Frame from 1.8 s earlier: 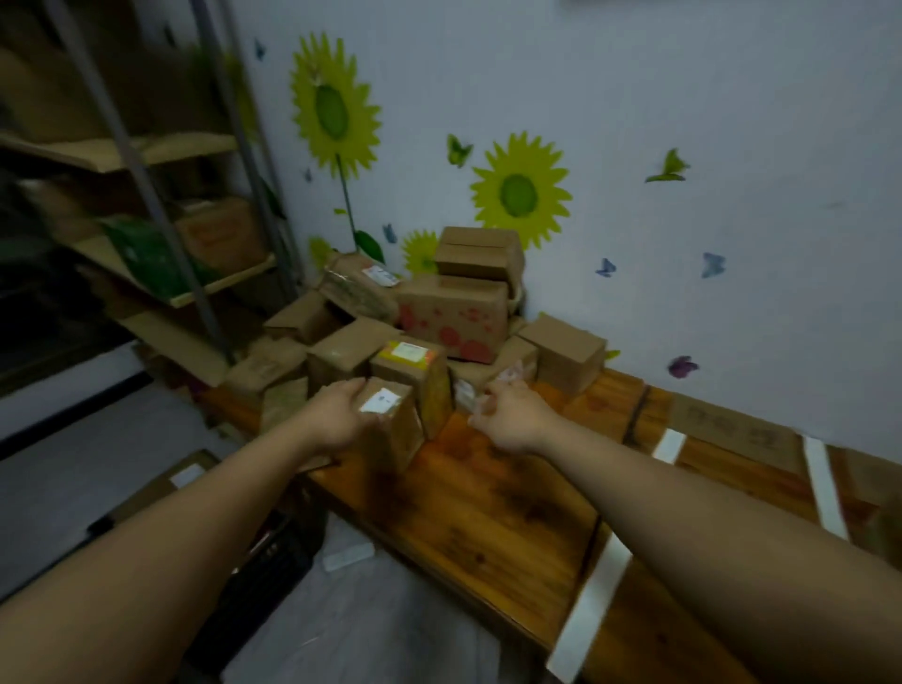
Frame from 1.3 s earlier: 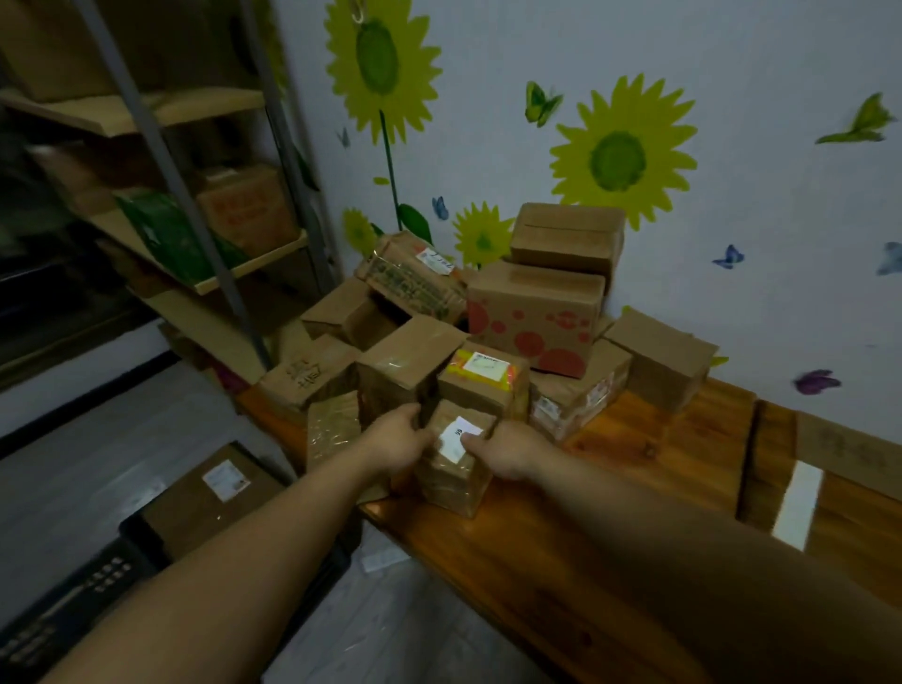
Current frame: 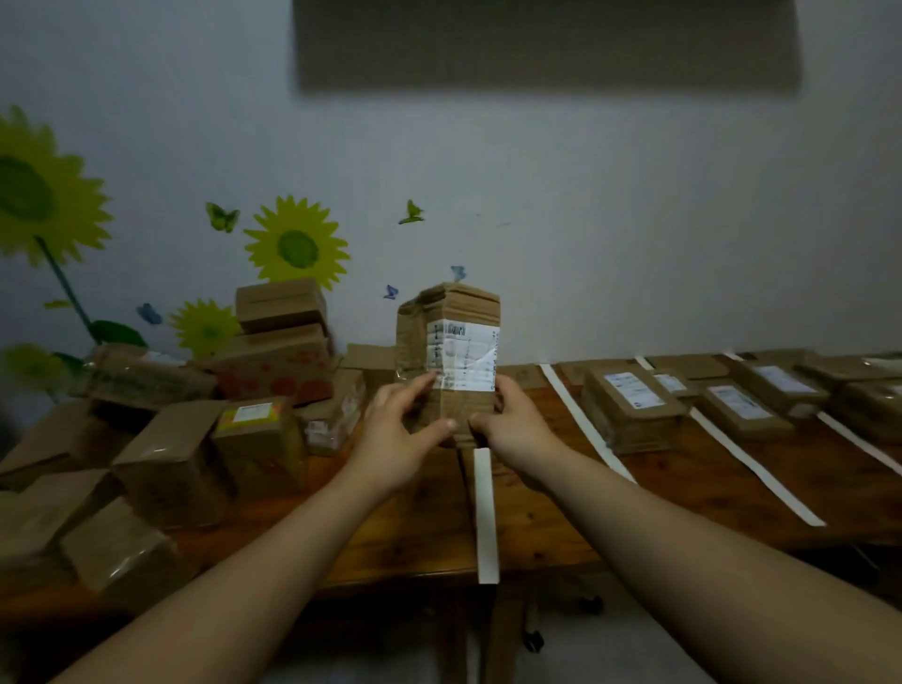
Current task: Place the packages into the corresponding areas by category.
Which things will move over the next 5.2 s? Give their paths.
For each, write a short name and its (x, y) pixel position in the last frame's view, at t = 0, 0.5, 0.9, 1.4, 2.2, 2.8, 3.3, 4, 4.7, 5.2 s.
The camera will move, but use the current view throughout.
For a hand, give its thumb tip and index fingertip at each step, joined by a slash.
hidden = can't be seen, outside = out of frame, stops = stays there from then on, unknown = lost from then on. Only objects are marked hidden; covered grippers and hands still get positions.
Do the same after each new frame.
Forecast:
small narrow cardboard box with white labels: (451, 364) (644, 366) (709, 387) (749, 381) (756, 391) stops
cardboard box with yellow tape and blue-white label: (261, 444) (261, 444) (261, 444) (261, 444) (261, 444) (261, 444) (261, 444) (261, 444) (279, 452) (321, 449)
left hand: (449, 420)/(434, 368) (623, 408)/(622, 381) (715, 394)/(687, 374) (757, 372)/(736, 364) (785, 392)/(766, 380) (729, 352)/(700, 339) (510, 378)/(469, 360) (272, 416)/(239, 404) (245, 414)/(250, 443) (293, 465)/(288, 456)
right hand: (466, 418)/(467, 375) (666, 419)/(678, 370) (741, 407)/(742, 374) (765, 404)/(771, 369) (794, 407)/(781, 382) (742, 374)/(718, 350) (544, 367)/(533, 351) (319, 401)/(312, 382) (284, 412)/(305, 413) (341, 452)/(349, 443)

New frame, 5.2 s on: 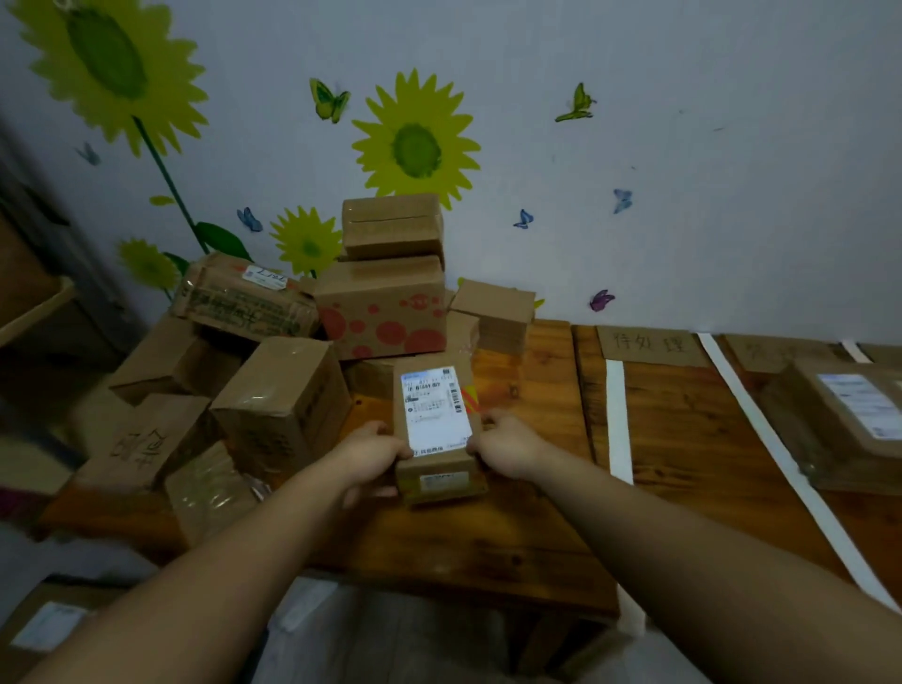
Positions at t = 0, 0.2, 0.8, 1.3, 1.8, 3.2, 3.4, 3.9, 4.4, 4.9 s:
cardboard box with yellow tape and blue-white label: (437, 426) (475, 400) (637, 425) (871, 512) (795, 454) (730, 401) stops
small flat box wrapped in clear tape: (214, 496) (214, 496) (214, 496) (214, 496) (214, 496) (214, 496) (214, 496) (214, 496) (214, 496) (235, 505)
left hand: (408, 452)/(399, 431) (451, 463)/(434, 407) (598, 500)/(577, 411) (877, 557)/(805, 484) (808, 488)/(759, 441) (632, 443)/(611, 412) (630, 439)/(605, 407) (607, 398)/(575, 365) (426, 437)/(387, 388) (229, 510)/(182, 480)
right hand: (466, 444)/(473, 429) (511, 459)/(520, 405) (670, 514)/(707, 460) outside (865, 516)/(862, 457) (717, 423)/(722, 390) (718, 423)/(721, 389) (669, 384)/(669, 348) (490, 430)/(492, 386) (301, 493)/(318, 443)

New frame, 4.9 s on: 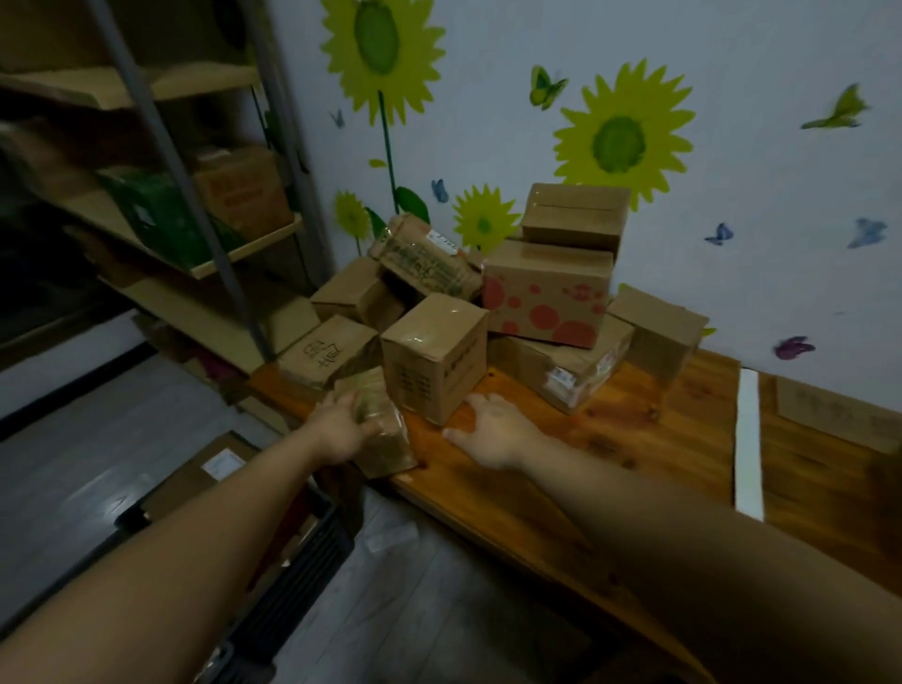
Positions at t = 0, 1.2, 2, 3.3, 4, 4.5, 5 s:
small flat box wrapped in clear tape: (375, 423) (397, 380) outside (826, 462) hidden hidden hidden
left hand: (382, 420)/(353, 385) (365, 337)/(380, 365) (868, 596)/(885, 535) (847, 466)/(816, 416) (640, 325)/(614, 279) (529, 241)/(504, 203) (548, 216)/(516, 199)
right hand: (441, 427)/(461, 393) (415, 453)/(411, 398) outside (866, 488)/(881, 452) (693, 333)/(712, 312) (598, 253)/(631, 235) (593, 215)/(617, 218)

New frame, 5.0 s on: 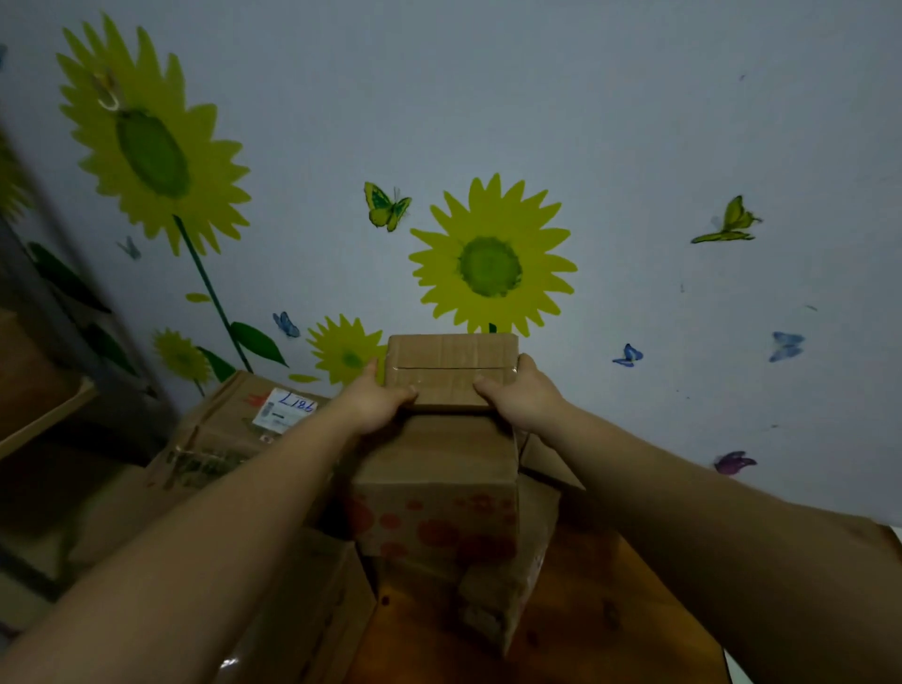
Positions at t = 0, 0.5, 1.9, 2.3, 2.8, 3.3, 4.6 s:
cardboard box with handwriting and yellow-cornered label: (451, 371) (438, 355) hidden hidden hidden hidden hidden
left hand: (415, 384)/(370, 355) (365, 342)/(361, 337) unknown
right hand: (474, 375)/(506, 363) (474, 339)/(507, 345) unknown

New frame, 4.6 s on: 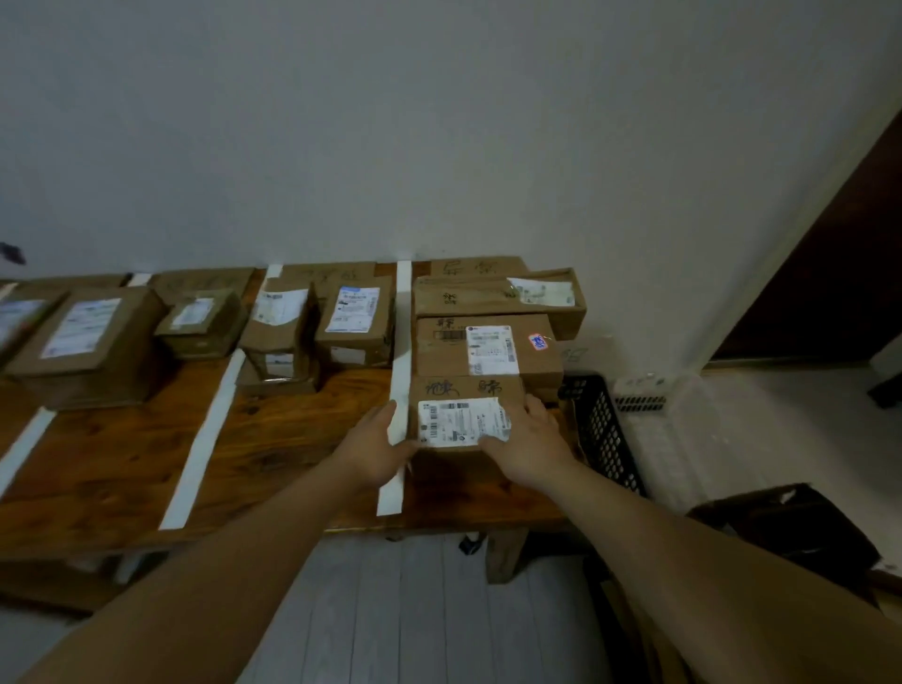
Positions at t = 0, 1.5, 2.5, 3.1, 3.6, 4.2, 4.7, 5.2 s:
left hand: (416, 437)/(400, 393) outside outside outside outside outside outside outside
right hand: (478, 432)/(494, 390) outside outside outside outside outside outside outside

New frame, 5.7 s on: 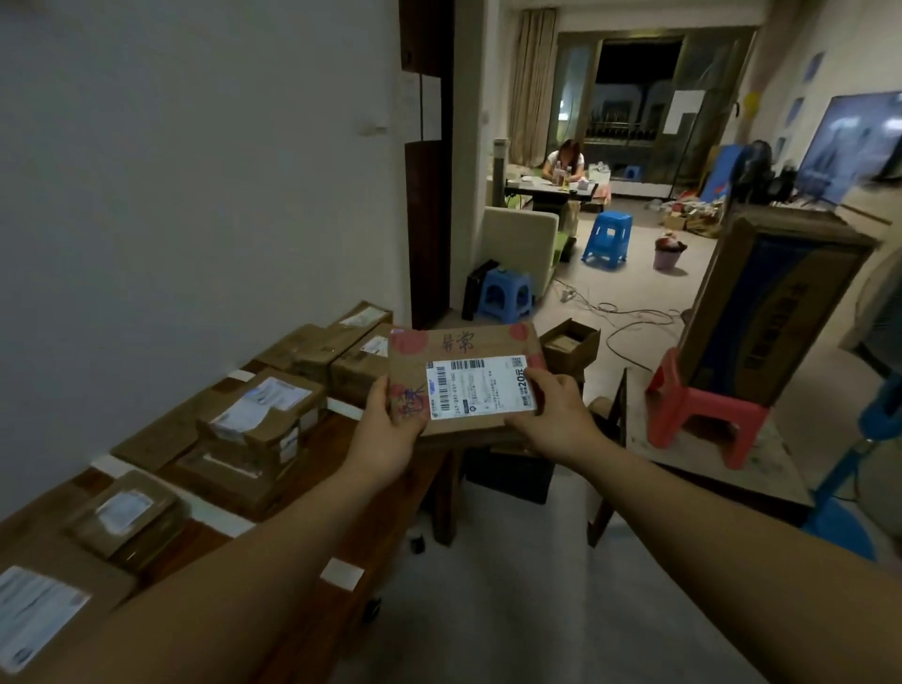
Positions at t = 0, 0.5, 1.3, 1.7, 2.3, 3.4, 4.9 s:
cardboard box with red dots: (467, 381) (503, 333) (466, 297) (511, 332) (484, 362) (470, 357) (475, 367)
left hand: (425, 403)/(387, 365) (478, 351)/(443, 330) (438, 326)/(409, 318) (488, 362)/(455, 364) (489, 395)/(447, 389) (473, 391)/(435, 381) (242, 390)/(159, 387)
right hand: (503, 410)/(525, 362) (525, 344)/(526, 319) (470, 310)/(459, 301) (511, 334)/(494, 326) (495, 367)/(478, 356) (483, 362)/(466, 350) (328, 338)/(314, 322)

